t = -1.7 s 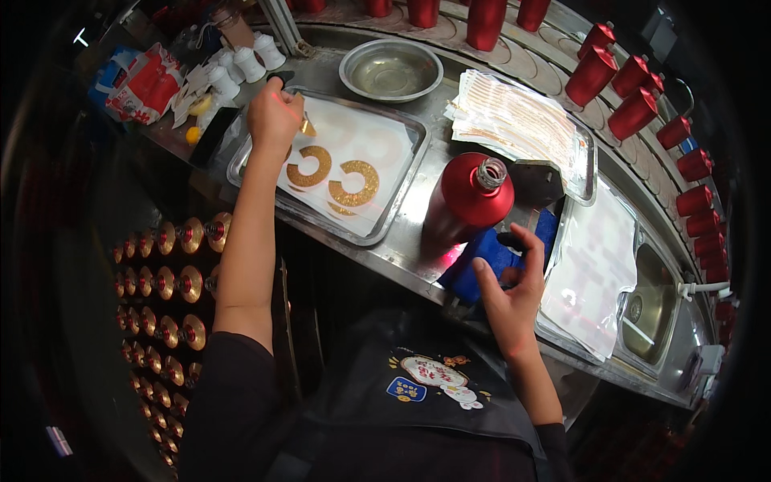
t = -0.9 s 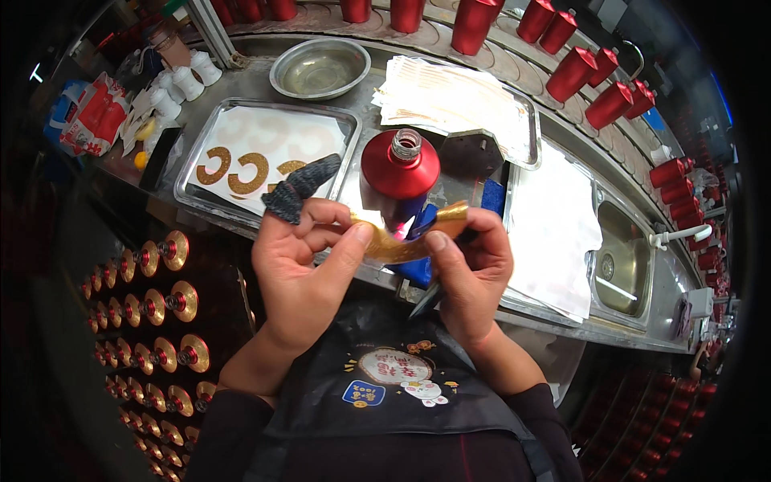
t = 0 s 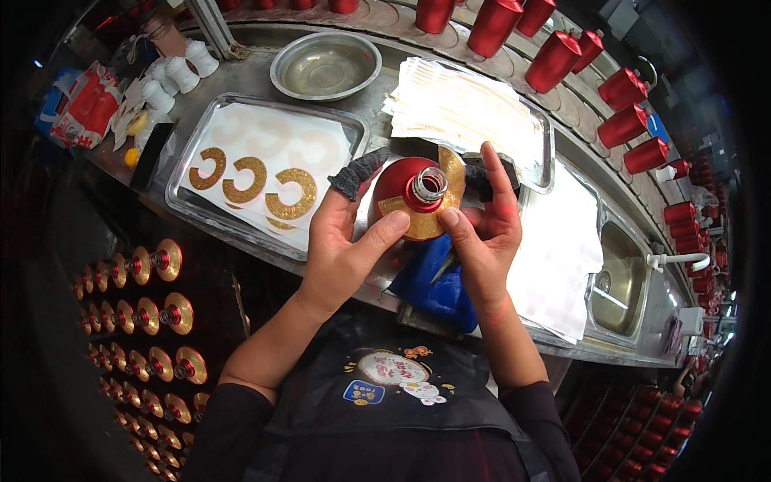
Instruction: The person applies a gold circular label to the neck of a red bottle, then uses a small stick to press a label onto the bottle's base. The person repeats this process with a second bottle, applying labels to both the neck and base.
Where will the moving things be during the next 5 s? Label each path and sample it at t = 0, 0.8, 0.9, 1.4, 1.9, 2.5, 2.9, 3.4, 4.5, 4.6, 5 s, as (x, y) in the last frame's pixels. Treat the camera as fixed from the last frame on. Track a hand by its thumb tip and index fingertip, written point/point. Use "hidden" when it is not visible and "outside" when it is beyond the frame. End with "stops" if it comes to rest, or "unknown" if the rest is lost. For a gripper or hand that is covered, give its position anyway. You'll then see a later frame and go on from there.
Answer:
red bottle: (407, 205) (408, 201) (409, 200) (408, 201) (407, 199) (412, 199) (403, 211) (392, 220) (388, 227) stops
gold C-shaped label: (430, 222) (424, 221) (425, 221) (428, 219) (427, 216) (419, 208) (411, 225) (392, 237) (411, 241) stops
dark blue scraper: (451, 264) (447, 265) (448, 266) (451, 265) (451, 262) (459, 244) (460, 257) (455, 266) (459, 282) (458, 280) (463, 270)
left hand: (400, 214)/(380, 160) (399, 207)/(390, 160) (398, 207)/(390, 160) (410, 261)/(397, 210) (412, 253)/(399, 218) (434, 241)/(379, 163) (415, 264)/(388, 161) (398, 272)/(386, 174) (391, 247)/(401, 187) (395, 249)/(404, 186) (404, 252)/(406, 181)
right hand: (441, 214)/(480, 151) (434, 216)/(475, 146) (436, 214)/(475, 144) (436, 212)/(471, 142) (434, 206)/(468, 138) (437, 193)/(453, 128) (439, 201)/(455, 131) (436, 212)/(454, 138) (420, 231)/(420, 191) (421, 231)/(420, 194) (426, 222)/(420, 197)

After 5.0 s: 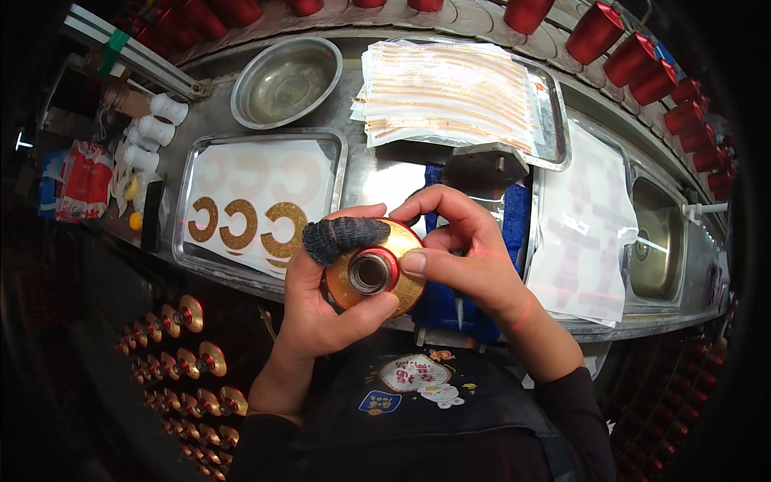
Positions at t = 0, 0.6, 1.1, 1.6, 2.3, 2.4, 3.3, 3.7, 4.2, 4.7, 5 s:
red bottle: (373, 268) (377, 272) (374, 279) (367, 283) (362, 253) (358, 251) (367, 269) (388, 264) (382, 248) (374, 257) (379, 265)
gold C-shaped label: (401, 287) (406, 273) (402, 287) (384, 293) (399, 254) (390, 252) (384, 260) (391, 262) (392, 251) (389, 266) (400, 275)
dark blue scraper: (459, 307) (474, 283) (446, 245) (460, 253) (426, 299) (429, 264) (412, 292) (412, 294) (392, 322) (458, 219) (392, 179)
left hand: (387, 301)/(378, 216) (389, 296)/(375, 214) (379, 304)/(373, 224) (381, 324)/(374, 218) (425, 273)/(359, 202) (422, 283)/(370, 190) (430, 291)/(372, 206) (429, 284)/(375, 209) (431, 264)/(351, 207) (412, 301)/(390, 200) (391, 315)/(397, 201)
right hand: (408, 261)/(401, 226) (449, 226)/(427, 210) (425, 257)/(431, 222) (448, 260)/(449, 241) (430, 314)/(404, 314) (442, 285)/(425, 284) (426, 308)/(403, 302) (427, 307)/(403, 299) (423, 322)/(407, 320) (431, 219)/(446, 194) (381, 194)/(384, 169)

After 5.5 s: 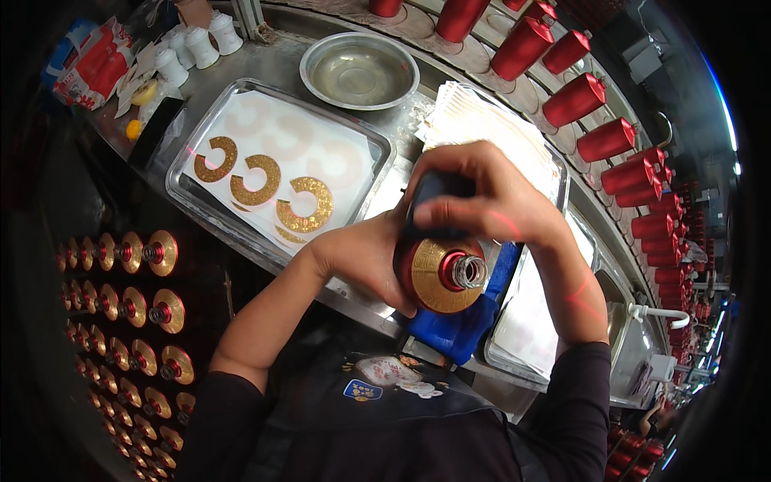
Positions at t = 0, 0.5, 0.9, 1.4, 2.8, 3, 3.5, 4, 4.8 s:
red bottle: (438, 270) (442, 265) (429, 250) (472, 307) (477, 281) (477, 281) (477, 281) (476, 288) (474, 287)
gold C-shaped label: (431, 287) (448, 284) (426, 264) (507, 247) hidden hidden hidden hidden hidden
dark blue scraper: (436, 202) (502, 287) (427, 354) hidden (571, 353) (552, 368) (514, 391) (481, 408) (480, 405)
thin gold strip label: hidden hidden hidden hidden (574, 281) (497, 360) (454, 347) (462, 354) (458, 352)
left hand: (412, 316)/(454, 236) (447, 309)/(447, 239) (428, 295)/(411, 199) (511, 304)/(474, 245) (576, 273)/(600, 243) (469, 342)/(483, 307) (426, 329)/(424, 313) (442, 341)/(442, 280) (436, 338)/(440, 281)
right hand: (429, 218)/(429, 200) (477, 287)/(491, 281) (429, 351)/(429, 347) (451, 367)/(491, 309) (566, 293)/(564, 278) (524, 368)/(520, 374) (483, 357)/(480, 364) (486, 366)/(485, 373) (488, 365)/(485, 373)

